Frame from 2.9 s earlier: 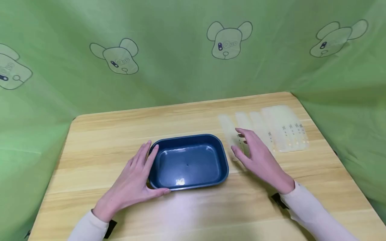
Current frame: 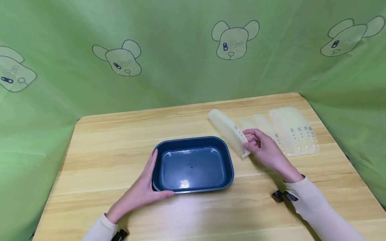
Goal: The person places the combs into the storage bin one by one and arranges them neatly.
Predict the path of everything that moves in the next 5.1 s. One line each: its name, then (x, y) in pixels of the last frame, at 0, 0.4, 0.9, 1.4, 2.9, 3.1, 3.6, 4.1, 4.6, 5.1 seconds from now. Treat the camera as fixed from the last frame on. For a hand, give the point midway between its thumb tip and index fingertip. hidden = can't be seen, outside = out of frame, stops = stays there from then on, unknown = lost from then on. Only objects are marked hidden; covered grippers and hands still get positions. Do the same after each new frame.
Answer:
translucent cream comb: (229, 133) (224, 128) (213, 140) (204, 151) (195, 173) (195, 173) (194, 175) stops
right hand: (252, 138) (250, 135) (240, 143) (233, 151) (218, 164) (218, 164) (215, 165) (217, 168) (217, 165) (226, 153)

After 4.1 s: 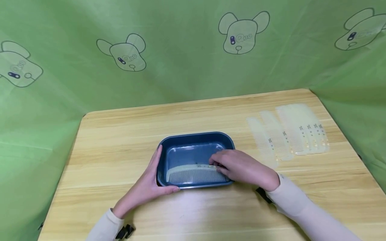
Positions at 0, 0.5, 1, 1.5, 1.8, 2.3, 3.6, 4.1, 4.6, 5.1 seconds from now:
right hand: (222, 166) (222, 163) (232, 151) (246, 145) (254, 143) (265, 142) (274, 146) (270, 148) (271, 145) (274, 138)

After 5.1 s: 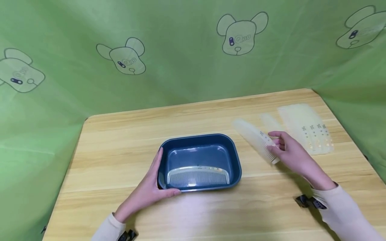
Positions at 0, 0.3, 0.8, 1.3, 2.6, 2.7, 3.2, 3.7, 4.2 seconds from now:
translucent cream comb: (257, 140) (255, 136) (249, 132) (236, 138) (209, 158) (209, 158) (203, 170) (201, 174) (200, 177)
right hand: (276, 139) (276, 136) (274, 133) (262, 137) (236, 152) (235, 153) (226, 159) (224, 162) (222, 167)

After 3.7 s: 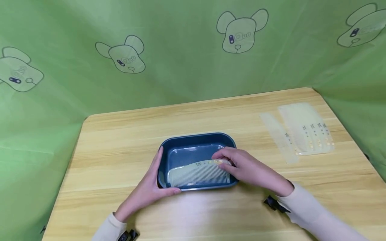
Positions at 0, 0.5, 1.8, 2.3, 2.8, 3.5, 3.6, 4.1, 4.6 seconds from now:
right hand: (224, 161) (222, 166) (236, 155) (254, 147) (271, 144) (291, 145) (292, 146) (296, 151) (297, 150)

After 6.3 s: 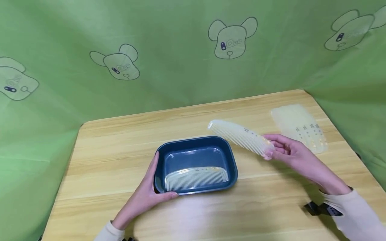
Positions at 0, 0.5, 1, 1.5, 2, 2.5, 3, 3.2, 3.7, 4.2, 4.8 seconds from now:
translucent cream comb: (242, 137) (221, 146) (207, 160) (203, 166) (198, 173) (196, 176) stops
right hand: (273, 145) (254, 150) (241, 157) (235, 159) (230, 163) (226, 169) (222, 169) (222, 169) (221, 168) (221, 166) (238, 159)

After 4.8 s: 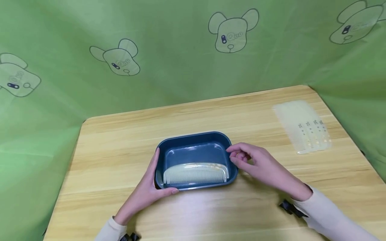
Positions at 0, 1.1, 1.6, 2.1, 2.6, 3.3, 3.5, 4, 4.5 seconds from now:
translucent cream comb: (291, 129) (291, 129) (291, 129) (291, 128) (283, 126) (280, 124) (276, 125) (273, 126) (270, 128)
right hand: (238, 156) (291, 133) (300, 137) (309, 140) (308, 140) (298, 144) (297, 141) (296, 136) (292, 133)

